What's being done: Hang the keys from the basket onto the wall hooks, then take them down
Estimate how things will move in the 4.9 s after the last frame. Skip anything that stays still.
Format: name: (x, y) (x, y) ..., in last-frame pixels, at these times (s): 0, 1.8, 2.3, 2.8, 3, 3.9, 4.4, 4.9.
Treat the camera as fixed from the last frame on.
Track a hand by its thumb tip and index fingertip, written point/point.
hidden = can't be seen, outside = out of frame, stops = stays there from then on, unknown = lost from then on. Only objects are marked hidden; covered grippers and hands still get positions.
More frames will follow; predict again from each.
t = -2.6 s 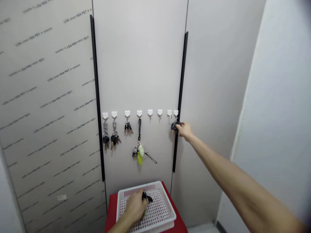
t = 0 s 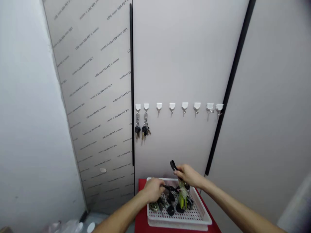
black-headed brass key on silver clasp: (138, 127) hidden hidden hidden hidden (161, 177) (153, 166) (144, 156)
black strap keychain with neon green tag: (182, 193) (188, 215) stops
right hand: (175, 173)/(178, 179) (174, 197)/(173, 199) (204, 133)/(201, 151) (174, 149)/(174, 167) (157, 177)/(164, 188) (164, 174)/(164, 177) (154, 158)/(153, 157) (146, 155)/(144, 153)

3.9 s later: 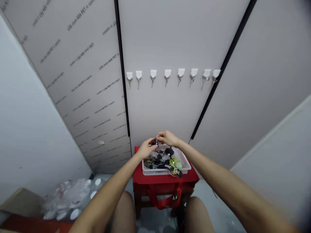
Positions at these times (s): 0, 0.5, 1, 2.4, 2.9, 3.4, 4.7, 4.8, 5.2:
black-headed brass key on silver clasp: (155, 142) (147, 133) (138, 126) (130, 100) stops
small black keys on wire ring: hidden hidden hidden hidden (154, 145) (149, 112) (138, 92) stops
left hand: (157, 146)/(157, 139) (147, 128)/(148, 127) (138, 120)/(138, 120) (142, 147)/(144, 144) (152, 149)/(153, 142) (151, 115)/(150, 112) (149, 161)/(152, 158) (151, 161)/(154, 157) (153, 149)/(150, 143)
right hand: (157, 139)/(157, 141) (148, 126)/(147, 125) (140, 123)/(138, 122) (161, 150)/(158, 149) (158, 142)/(157, 144) (151, 107)/(151, 106) (161, 159)/(161, 160) (161, 158)/(161, 159) (160, 142)/(160, 142)

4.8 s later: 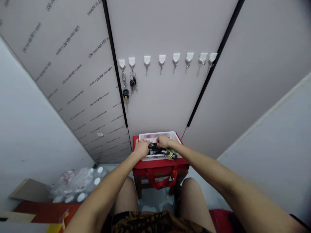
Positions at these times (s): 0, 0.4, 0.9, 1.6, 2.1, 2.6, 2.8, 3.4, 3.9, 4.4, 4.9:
black keys on silver clasp: hidden (154, 130) (150, 129) (148, 85) (146, 87) stops
black strap keychain with neon green tag: (170, 153) (170, 153) (170, 153) (170, 153) (170, 153) (171, 150) (166, 147) (157, 115) (167, 100) (160, 99) (160, 103)
left hand: (148, 148)/(151, 145) (150, 137)/(147, 132) (149, 118)/(151, 116) (146, 86)/(149, 79) (157, 140)/(159, 137) (163, 155)/(168, 153) (160, 145)/(165, 144) (169, 82)/(167, 79) (162, 63)/(165, 61) (160, 73)/(161, 68) (157, 144)/(159, 141)
right hand: (158, 145)/(158, 146) (156, 129)/(156, 130) (155, 120)/(152, 119) (147, 73)/(146, 76) (170, 134)/(171, 136) (173, 158)/(169, 146) (166, 151)/(164, 145) (163, 95)/(160, 95) (167, 74)/(163, 77) (164, 85)/(162, 87) (168, 141)/(165, 138)

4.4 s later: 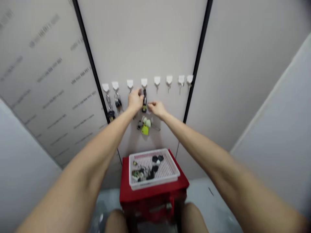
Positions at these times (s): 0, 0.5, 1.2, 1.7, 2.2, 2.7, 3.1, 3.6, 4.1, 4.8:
bunch of black-headed keys: (157, 159) (156, 160) (152, 152) (157, 92) (157, 99) stops
bunch of black-headed keys: (155, 169) (155, 169) (155, 169) (155, 169) (155, 169) (153, 176) (153, 164) (169, 94) (168, 98) (168, 98)
left hand: (142, 98)/(143, 92) (147, 170)/(150, 166) (152, 157)/(151, 147) (155, 98)/(154, 91) (141, 143)/(143, 137) (143, 178)/(148, 173) (155, 166)/(157, 159) (169, 97)/(167, 92) (158, 117)/(159, 110) (131, 169)/(136, 165)
right hand: (148, 107)/(147, 109) (159, 164)/(156, 160) (154, 148)/(151, 150) (160, 87)/(159, 90) (156, 133)/(153, 132) (158, 177)/(151, 175) (155, 159)/(156, 160) (174, 89)/(174, 89) (173, 97)/(171, 96) (144, 168)/(143, 170)

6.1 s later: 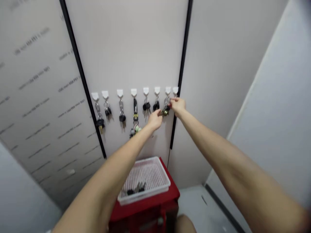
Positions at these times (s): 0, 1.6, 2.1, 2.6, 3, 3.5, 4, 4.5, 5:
small bunch of black keys: (136, 190) (139, 177) (154, 163) (181, 148) (185, 129) (177, 99) (175, 104) stops
left hand: (161, 118)/(162, 111) (139, 183)/(141, 180) unknown
right hand: (171, 99)/(170, 99) (140, 184)/(143, 181) (157, 160)/(156, 160) (182, 144)/(182, 145) (189, 123)/(188, 126) (181, 95)/(179, 96) (182, 115)/(179, 115) (148, 175)/(144, 176) (134, 142)/(135, 120)

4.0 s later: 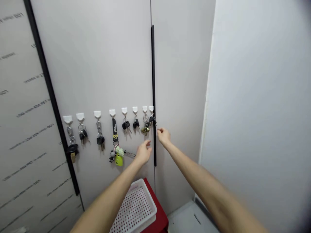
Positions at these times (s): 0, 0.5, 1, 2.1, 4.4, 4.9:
black-headed brass key on silver clasp: (72, 146) (72, 146) (72, 146) (70, 134) hidden hidden
black strap keychain with neon green tag: (117, 151) (117, 151) (117, 151) (117, 151) (116, 156) (115, 194)
bunch of black-headed keys: (126, 126) (126, 126) (126, 126) (126, 126) (126, 113) (121, 181)
left hand: (150, 149)/(150, 141) (122, 209)/(126, 201) (99, 173)/(90, 149) (81, 135)/(78, 133) (116, 129)/(116, 133) (117, 167)/(116, 174)
right hand: (158, 130)/(156, 131) (131, 204)/(127, 207) (109, 168)/(112, 142) (96, 129)/(96, 131) (131, 100)/(130, 105) (120, 175)/(120, 180)

